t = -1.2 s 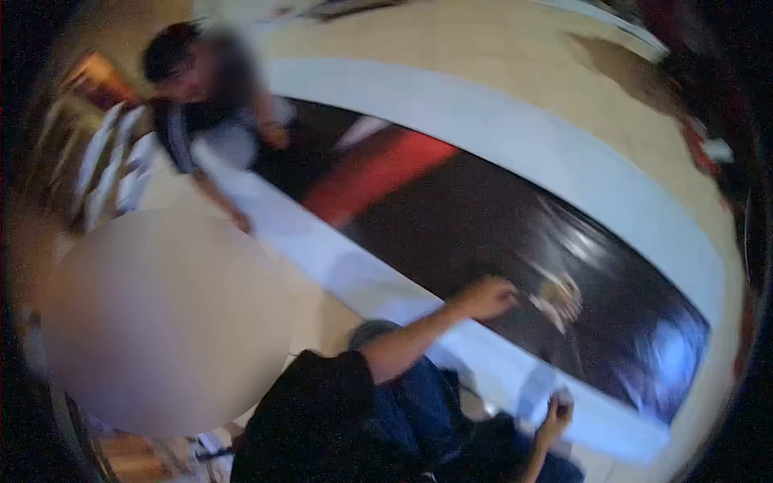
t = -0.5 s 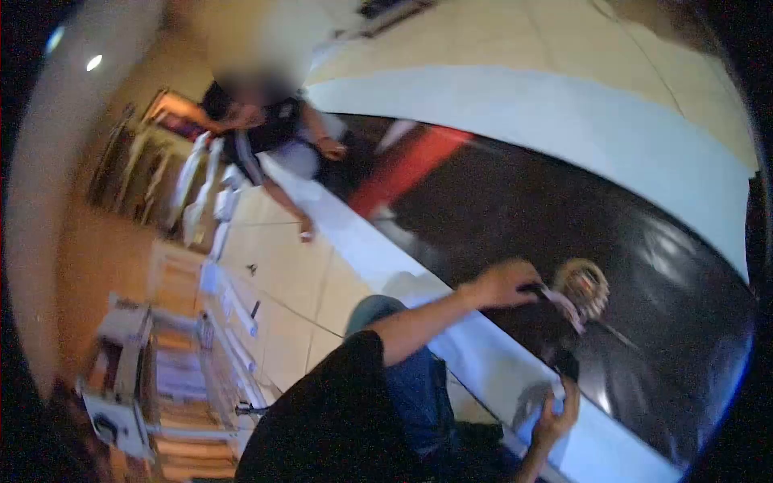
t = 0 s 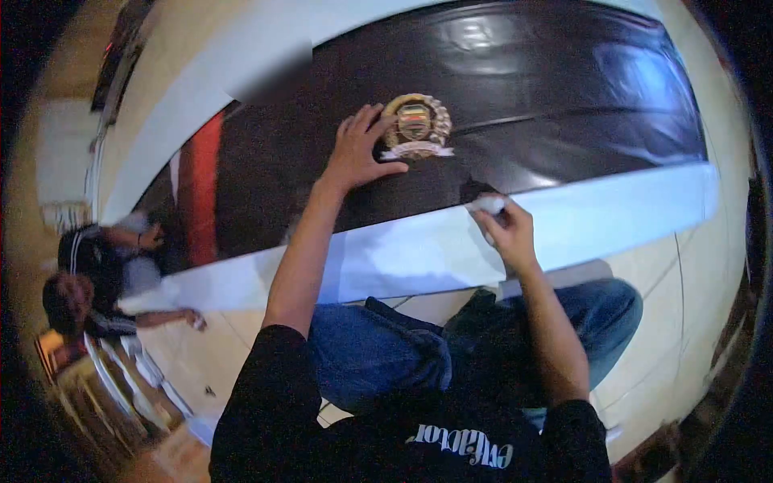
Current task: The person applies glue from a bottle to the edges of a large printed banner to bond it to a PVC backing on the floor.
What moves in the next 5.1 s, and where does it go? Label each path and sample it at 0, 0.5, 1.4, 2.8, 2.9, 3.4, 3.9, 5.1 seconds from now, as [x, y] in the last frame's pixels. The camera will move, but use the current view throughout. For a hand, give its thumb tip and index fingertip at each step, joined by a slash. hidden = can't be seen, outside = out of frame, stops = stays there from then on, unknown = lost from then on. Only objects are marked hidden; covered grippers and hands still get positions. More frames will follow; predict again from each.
small white glue bottle: [489, 204] [492, 207] [452, 177] [439, 182] [441, 183] [437, 172] [426, 169] [423, 167]
left hand: [401, 171]/[392, 117] [399, 152]/[400, 89] [410, 145]/[390, 81] unknown
right hand: [478, 215]/[481, 202] [476, 213]/[483, 197] [440, 187]/[454, 171] [430, 188]/[439, 172] [431, 189]/[440, 173] [430, 179]/[438, 162] [421, 175]/[426, 158] [417, 171]/[424, 154]

